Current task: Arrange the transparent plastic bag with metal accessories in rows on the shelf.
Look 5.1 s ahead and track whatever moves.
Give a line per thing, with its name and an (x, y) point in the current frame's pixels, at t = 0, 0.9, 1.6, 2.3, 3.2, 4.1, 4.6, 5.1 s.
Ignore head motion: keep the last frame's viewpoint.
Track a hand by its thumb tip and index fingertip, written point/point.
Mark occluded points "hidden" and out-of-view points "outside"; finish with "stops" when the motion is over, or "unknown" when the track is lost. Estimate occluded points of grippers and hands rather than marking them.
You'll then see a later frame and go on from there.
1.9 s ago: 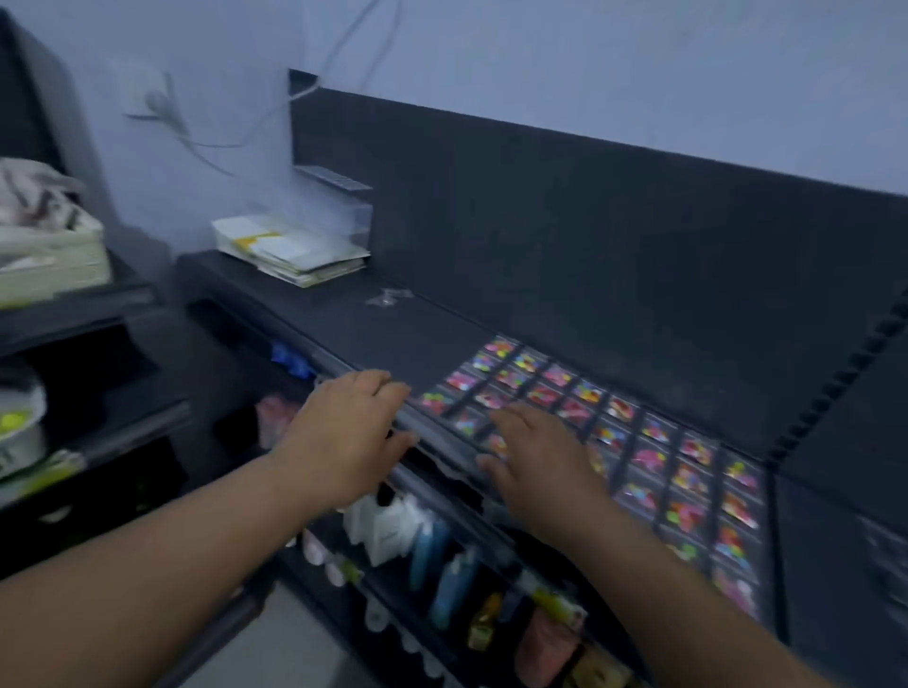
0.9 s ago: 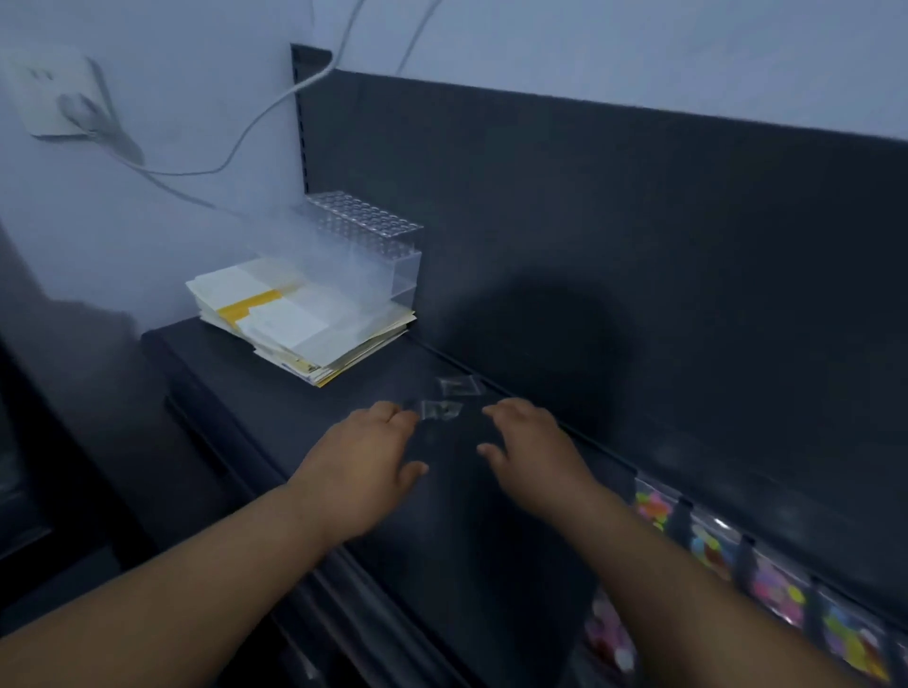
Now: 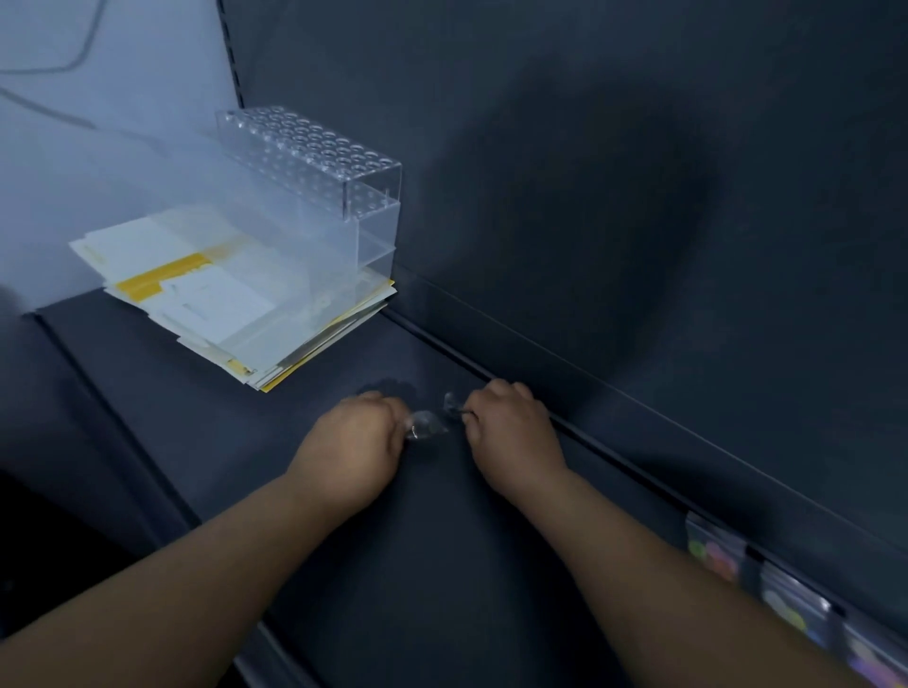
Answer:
small clear bag of metal accessories: (423, 426) outside hidden hidden hidden hidden hidden hidden
small clear bag of metal accessories: (454, 407) outside hidden hidden hidden hidden hidden hidden
left hand: (408, 411)/(404, 429) outside unknown
right hand: (470, 406)/(471, 414) outside unknown

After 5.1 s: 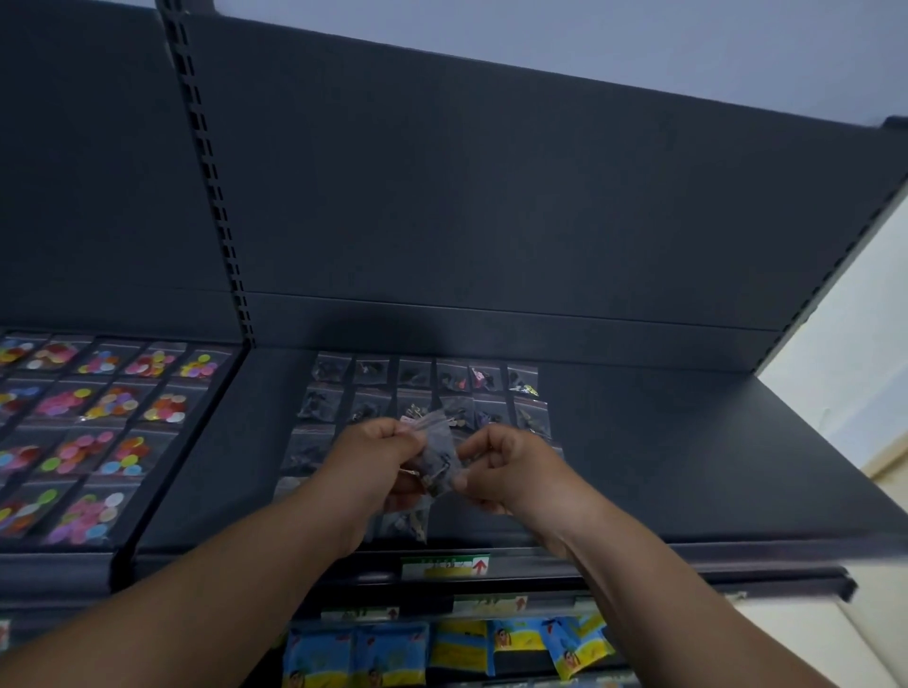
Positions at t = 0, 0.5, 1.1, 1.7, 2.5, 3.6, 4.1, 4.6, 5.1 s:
small clear bag of metal accessories: (436, 451) (439, 455) (448, 470) (468, 504) (464, 510) (472, 514) stops
left hand: (420, 433)/(427, 443) (422, 433)/(430, 450) (439, 445)/(437, 460) (415, 481)/(422, 468) (416, 495)/(424, 495) (472, 481)/(470, 432) (483, 482)/(480, 434) (507, 459)/(501, 412) (522, 443)/(512, 403)
right hand: (450, 485)/(456, 461) (460, 481)/(465, 469) (458, 471)/(458, 465) (492, 496)/(498, 478) (470, 489)/(459, 484) (509, 476)/(492, 463) (532, 472)/(514, 440) (531, 439)/(524, 412) (523, 433)/(518, 410)

